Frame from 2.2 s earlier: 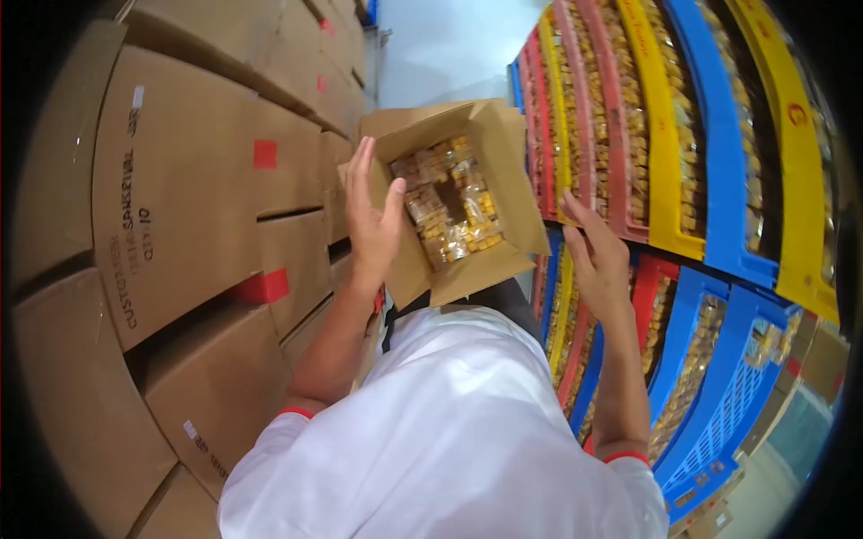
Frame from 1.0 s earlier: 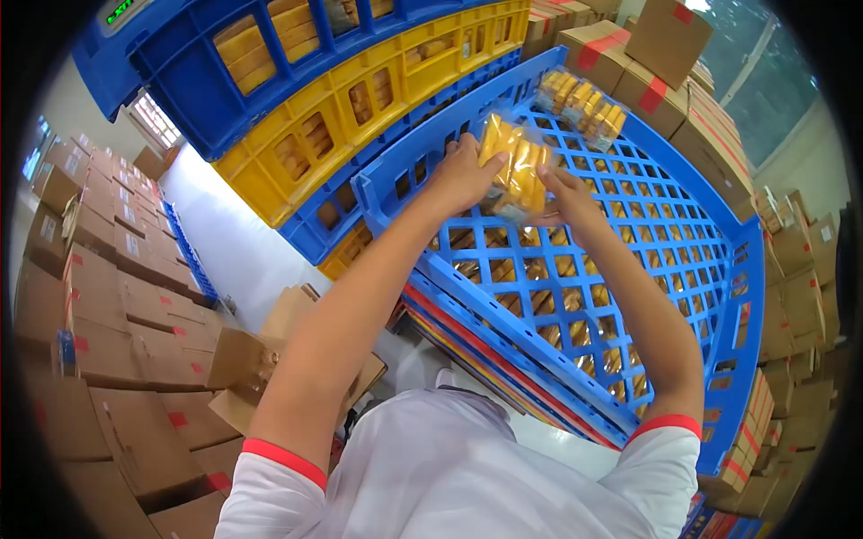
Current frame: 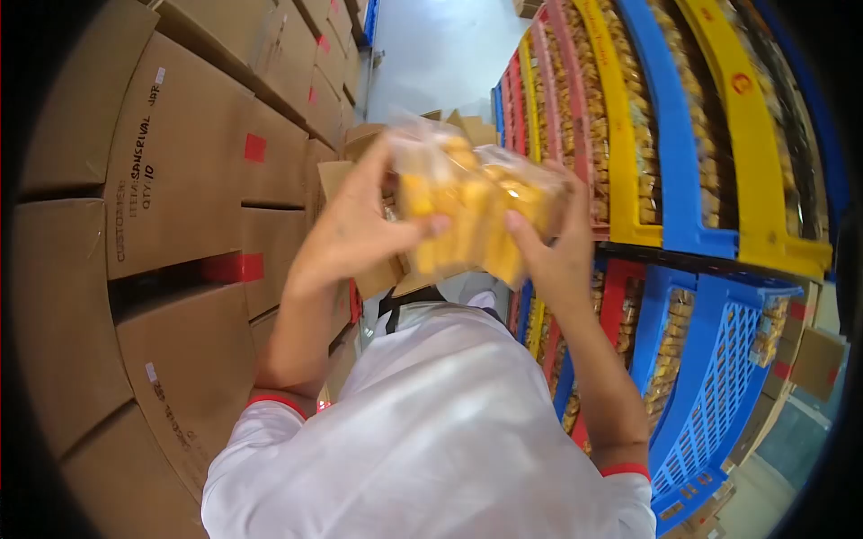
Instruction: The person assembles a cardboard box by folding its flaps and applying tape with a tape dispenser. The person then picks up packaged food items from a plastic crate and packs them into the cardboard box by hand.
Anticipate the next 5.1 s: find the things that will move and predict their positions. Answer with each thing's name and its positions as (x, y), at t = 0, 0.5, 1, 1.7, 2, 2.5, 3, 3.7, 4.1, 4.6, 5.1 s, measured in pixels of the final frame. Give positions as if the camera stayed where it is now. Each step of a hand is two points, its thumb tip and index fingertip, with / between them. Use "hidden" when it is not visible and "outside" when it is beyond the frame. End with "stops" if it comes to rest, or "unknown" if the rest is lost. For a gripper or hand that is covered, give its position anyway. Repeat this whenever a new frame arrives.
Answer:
clear pack of yellow pastry sticks: (434, 195) (321, 149) (311, 165) (309, 164) (320, 156) (319, 159) (310, 163) (318, 159) (300, 168) (302, 167) (315, 182)
clear pack of yellow pastry sticks: (512, 216) (418, 196) (416, 194) (409, 194) (411, 197) (412, 201) hidden hidden hidden hidden hidden
left hand: (445, 220)/(431, 144) (337, 166)/(317, 144) (328, 186)/(315, 169) (325, 184)/(312, 168) (335, 177)/(320, 160) (336, 179)/(321, 163) (325, 185)/(312, 164) (331, 183)/(315, 159) (313, 191)/(294, 165) (317, 192)/(298, 166) (334, 214)/(309, 179)
right hand: (505, 220)/(555, 161) (423, 199)/(444, 161) (429, 209)/(433, 178) (417, 218)/(417, 186) (414, 222)/(417, 191) (411, 216)/(418, 203) (410, 217)/(421, 214) (404, 211)/(412, 209) (400, 208)/(412, 202) (390, 203)/(390, 183) (401, 200)/(398, 179)

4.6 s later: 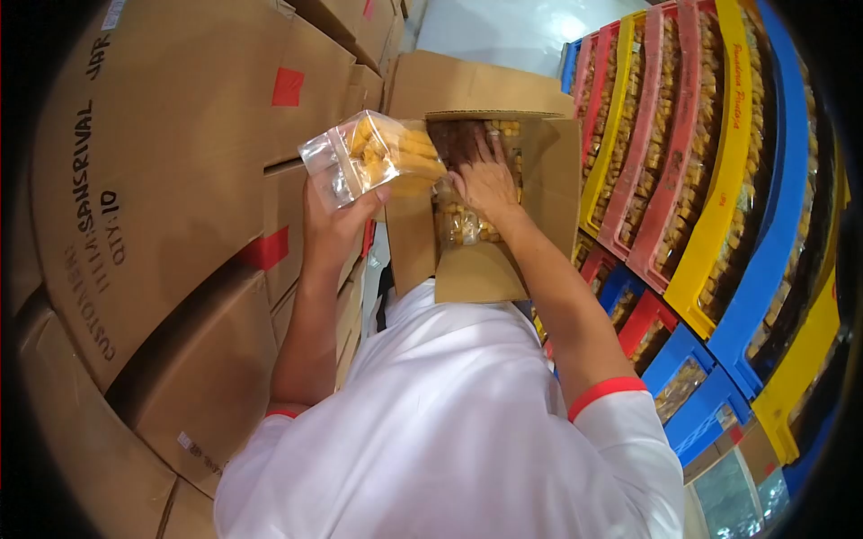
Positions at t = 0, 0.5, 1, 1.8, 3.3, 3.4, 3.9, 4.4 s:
clear pack of yellow pastry sticks: (374, 158) (390, 182) (505, 228) (493, 226) (479, 218) (481, 215) stops
left hand: (386, 188)/(358, 136) (404, 219)/(372, 158) (503, 255)/(518, 207) (459, 207)/(461, 198) (465, 256)/(465, 245) (471, 254)/(473, 238) (466, 233)/(460, 228) (455, 240)/(459, 237)
right hand: (453, 173)/(457, 148) (461, 165)/(462, 139) (494, 252)/(518, 193) (495, 244)/(505, 212) (496, 229)/(477, 211) (498, 231)/(481, 211) (490, 225)/(477, 203) (477, 225)/(480, 212)

